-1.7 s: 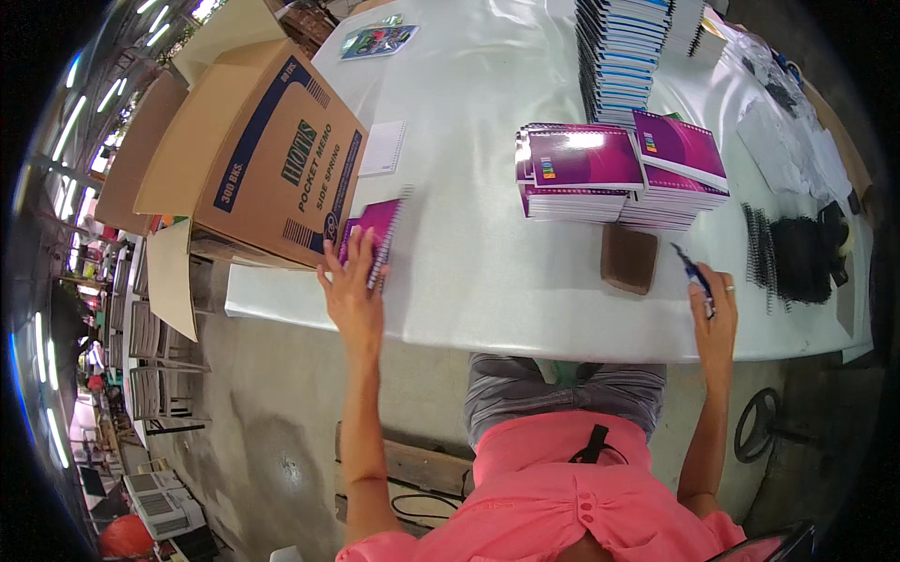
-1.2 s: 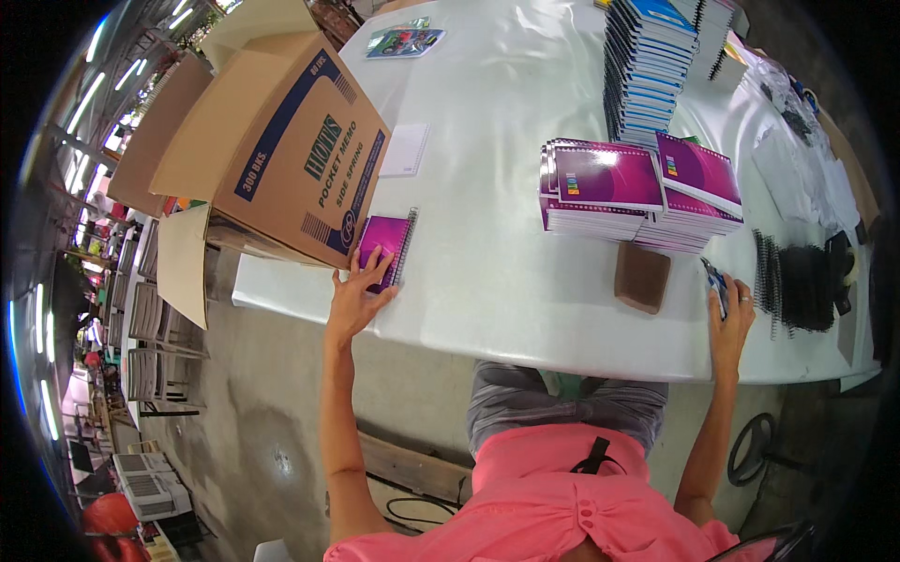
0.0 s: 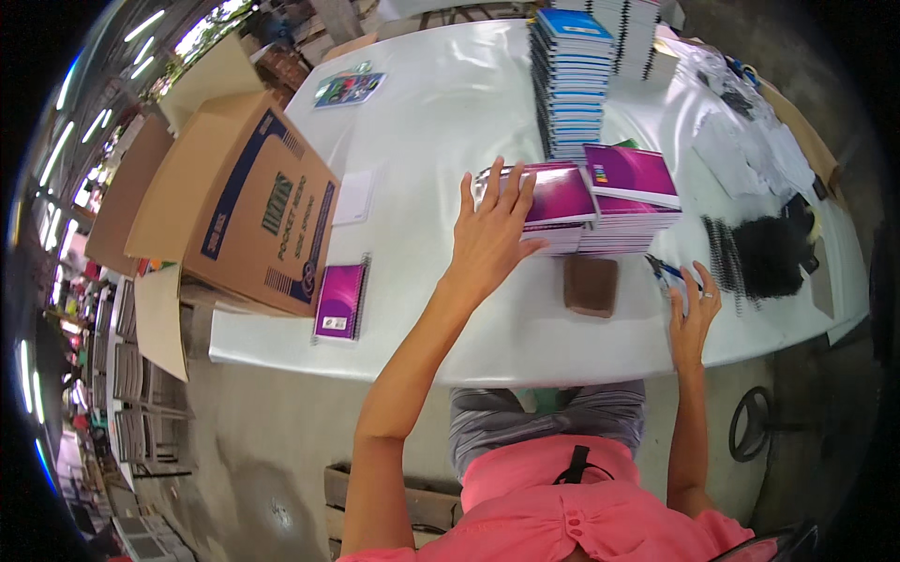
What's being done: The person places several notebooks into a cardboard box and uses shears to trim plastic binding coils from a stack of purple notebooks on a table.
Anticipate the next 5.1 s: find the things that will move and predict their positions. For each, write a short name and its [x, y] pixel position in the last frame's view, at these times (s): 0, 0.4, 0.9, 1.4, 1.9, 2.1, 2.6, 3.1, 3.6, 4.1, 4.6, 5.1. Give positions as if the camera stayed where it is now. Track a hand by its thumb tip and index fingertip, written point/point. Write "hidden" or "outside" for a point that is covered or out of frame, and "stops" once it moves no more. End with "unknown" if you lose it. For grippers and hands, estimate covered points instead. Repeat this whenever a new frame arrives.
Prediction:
brown square pad: [591, 285] [591, 285] [591, 285] [591, 285] [591, 285] [591, 285] [591, 285] [591, 285] [590, 287] [596, 322] [564, 313] [594, 264]
purple notebook: [546, 194] [545, 246] [522, 334] [535, 328] [533, 329] [531, 325] [531, 321] [529, 321] [531, 347] [537, 363] stops
black spiral binding coil: hidden hidden hidden hidden hidden [711, 255] [603, 312] [595, 319] [589, 359] [621, 341] [602, 290] [580, 310]
left hand: [537, 237]/[527, 176] [517, 275]/[537, 235] [530, 340]/[463, 274] [559, 327]/[578, 290] [550, 328]/[568, 291] [546, 321]/[564, 284] [553, 320]/[567, 280] [560, 325]/[568, 279] [560, 365]/[581, 320] [542, 355]/[554, 299] [519, 333]/[544, 306] [523, 330]/[538, 298]
right hand: [673, 291]/[686, 270] [600, 278]/[575, 282] [542, 341]/[540, 328] [705, 225]/[711, 224] [710, 224]/[713, 225] [712, 225]/[712, 222] [587, 316]/[580, 303] [583, 323]/[586, 313] [595, 321]/[595, 288] [621, 335]/[581, 314] [561, 349]/[570, 319] [609, 292]/[610, 262]

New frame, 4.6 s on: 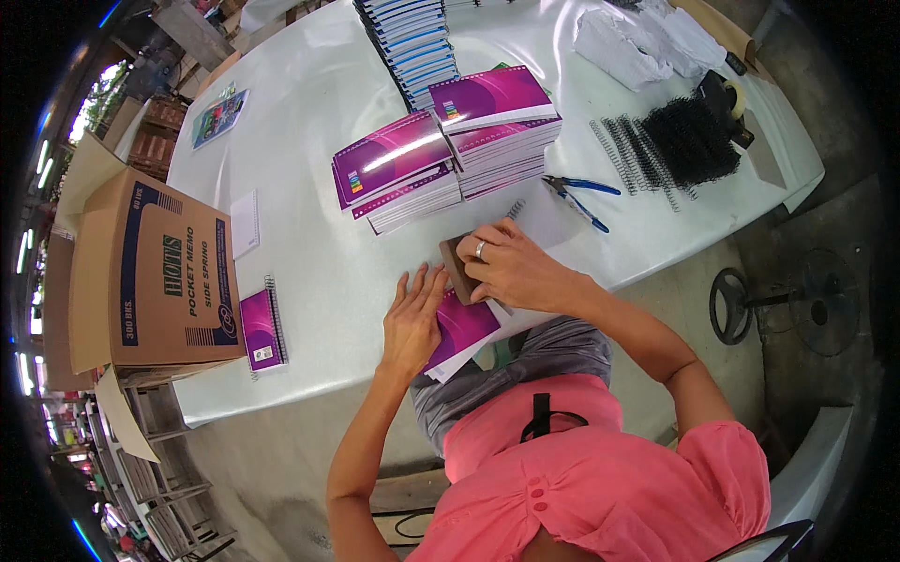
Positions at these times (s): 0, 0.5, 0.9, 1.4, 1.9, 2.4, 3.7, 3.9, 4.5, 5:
brown square pad: [465, 267] [479, 206] [474, 233] [481, 232] [488, 253] [488, 252] [456, 273] [455, 266] [431, 265] [442, 251]
purple notebook: [458, 327] [463, 323] [462, 330] [463, 334] [438, 330] [435, 307] [429, 297] [430, 296] [429, 304] [426, 310]
black spiral binding coil: [502, 229] [487, 257] [524, 247] [516, 248] [518, 320] [506, 296] [493, 286] [473, 275] [449, 298] [440, 308]
left hand: [432, 301]/[445, 266] [435, 297]/[436, 260] [441, 294]/[414, 250] [452, 298]/[422, 247] [449, 335]/[452, 308] [445, 315]/[443, 260] [445, 308]/[411, 241] [437, 310]/[400, 241] [430, 305]/[356, 258] [414, 313]/[384, 265]
right hand: [478, 304]/[476, 271] [508, 229]/[496, 199] [471, 300]/[453, 271] [475, 310]/[463, 281] [487, 253]/[492, 217] [521, 284]/[491, 250] [478, 271]/[442, 267] [470, 263]/[437, 261] [442, 277]/[415, 271] [456, 273]/[433, 252]

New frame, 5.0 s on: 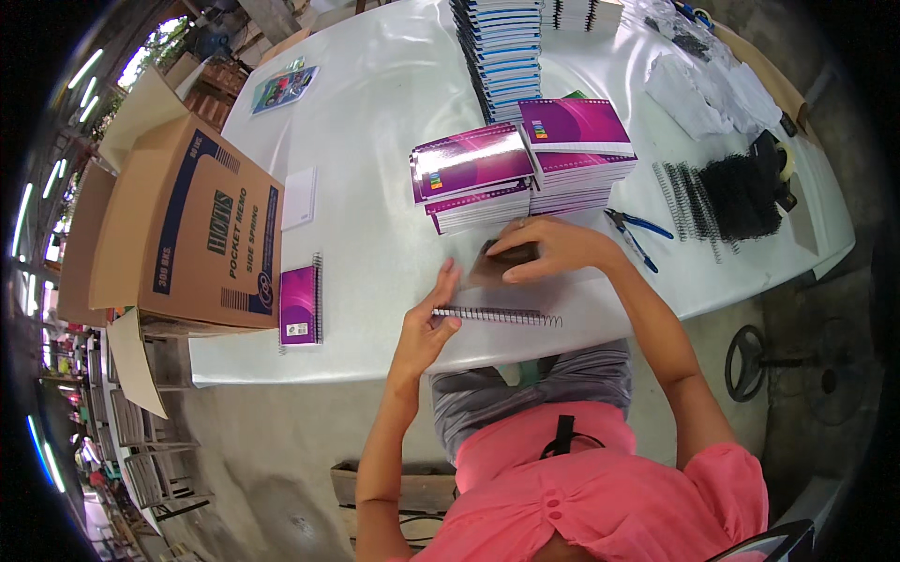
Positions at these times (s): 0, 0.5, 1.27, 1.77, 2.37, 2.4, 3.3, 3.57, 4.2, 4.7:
blue-handled cutting pliers: [634, 230] [631, 224] [504, 322] [585, 257] [606, 243] stops
brown square pad: [503, 263] [529, 253] [529, 253] [529, 253] [529, 253] [529, 253] [532, 248] [526, 250] stops
purple notebook: [487, 316] [467, 275] [476, 268] [375, 279] [334, 294] [341, 293] [297, 303] stops
purple notebook: [471, 160] [471, 160] [471, 160] [471, 160] [471, 160] [471, 160] [471, 160] [476, 158] [478, 302] [473, 315]
black spiral binding coil: [499, 316] [475, 276] [484, 268] [386, 279] [332, 291] [339, 289] [323, 280] [319, 300] stops
left hand: [468, 317]/[445, 265] [479, 317]/[459, 274] [472, 312]/[459, 271] [381, 316]/[355, 281] [285, 327]/[284, 266] [289, 323]/[287, 266] [350, 294]/[322, 259] [493, 200]/[475, 138] [483, 337]/[417, 265] [471, 323]/[386, 275]
right hand: [515, 286]/[494, 262] [627, 247]/[629, 216] [509, 339]/[493, 309] [579, 269]/[575, 247] [367, 296]/[357, 251] [356, 304]/[344, 266] [509, 304]/[502, 271] [506, 307]/[499, 276] [516, 297]/[509, 281] [497, 322]/[501, 303]

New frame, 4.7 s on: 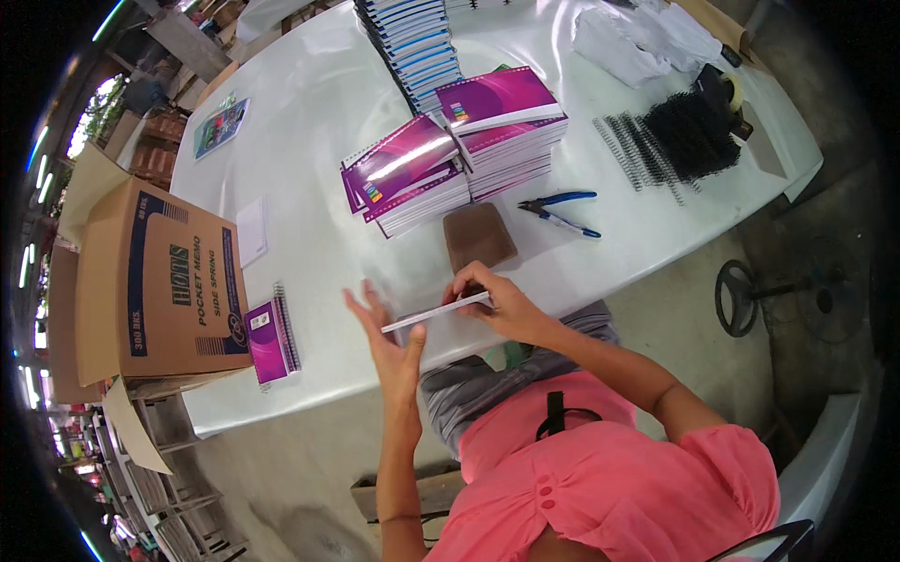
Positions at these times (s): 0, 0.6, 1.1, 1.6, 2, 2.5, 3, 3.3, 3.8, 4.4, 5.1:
brown square pad: [478, 237] [478, 237] [478, 237] [478, 237] [478, 237] [480, 237] [491, 269] [480, 266] [466, 264] [438, 276] [458, 235]
black spiral binding coil: hidden [623, 150] [566, 220] [513, 275] [538, 272] [514, 312] [523, 279] [517, 280] [494, 281] [462, 293] [427, 284]
left hand: [431, 321]/[342, 291] [476, 314]/[481, 269] [482, 300]/[469, 253] [475, 294]/[464, 247] [480, 297]/[475, 250] [490, 320]/[486, 262] [476, 307]/[447, 236] [470, 305]/[436, 231] [456, 309]/[414, 237] [445, 305]/[363, 247] [397, 308]/[390, 275]
right hand: [463, 313]/[462, 293] [607, 130]/[609, 122] [542, 229]/[533, 213] [500, 288]/[490, 280] [491, 292]/[490, 274] [499, 263]/[495, 238] [518, 277]/[489, 267] [507, 269]/[475, 263] [489, 274]/[447, 269] [464, 277]/[429, 269] [481, 265]/[457, 236]

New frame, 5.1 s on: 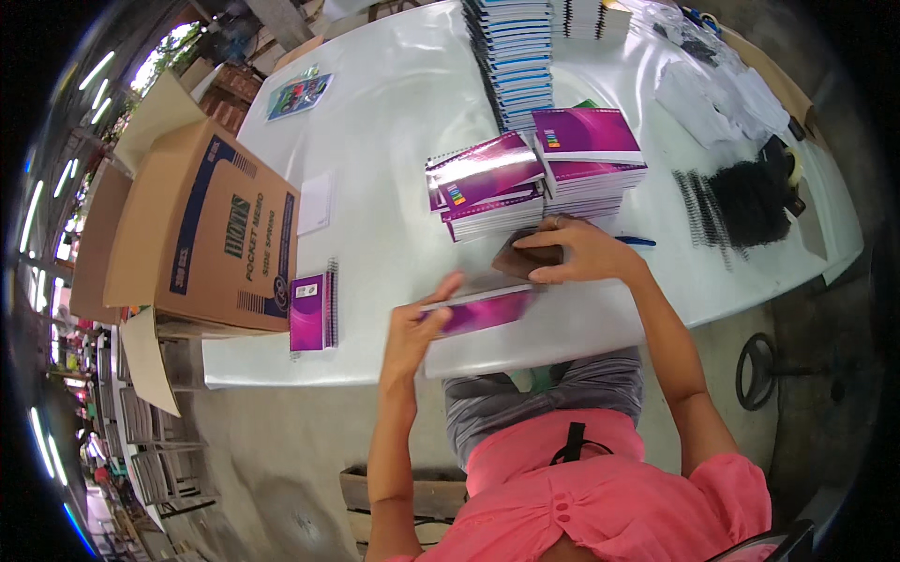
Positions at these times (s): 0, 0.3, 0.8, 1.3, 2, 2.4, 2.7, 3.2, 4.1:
blue-handled cutting pliers: [629, 240] [613, 239] [513, 324] [498, 337] [623, 231] [622, 227] [637, 229] stops
brown square pad: [526, 254] [542, 273] stops
purple notebook: [478, 311] [466, 290] [463, 279] [460, 278] [318, 304] [310, 312] stops
purple notebook: [487, 170] [487, 170] [487, 170] [487, 170] [487, 170] [484, 168] [485, 186] [500, 259] [509, 321]
black spiral binding coil: [485, 294] [485, 291] [479, 279] [475, 280] [336, 297] [330, 305] stops
left hand: [451, 310]/[448, 277] [481, 324]/[467, 282] [473, 311]/[449, 271] [455, 319]/[445, 272] [351, 340]/[316, 288] [490, 217]/[477, 163] [466, 225]/[473, 187] [467, 305]/[488, 257] [516, 324]/[531, 281]
right hand: [536, 288]/[518, 255] [580, 287]/[577, 246] [511, 344]/[502, 311] [498, 344]/[491, 337] [626, 240]/[629, 215] [608, 251]/[609, 232] [554, 243]/[522, 263] [529, 238]/[517, 237] [621, 239]/[618, 221]

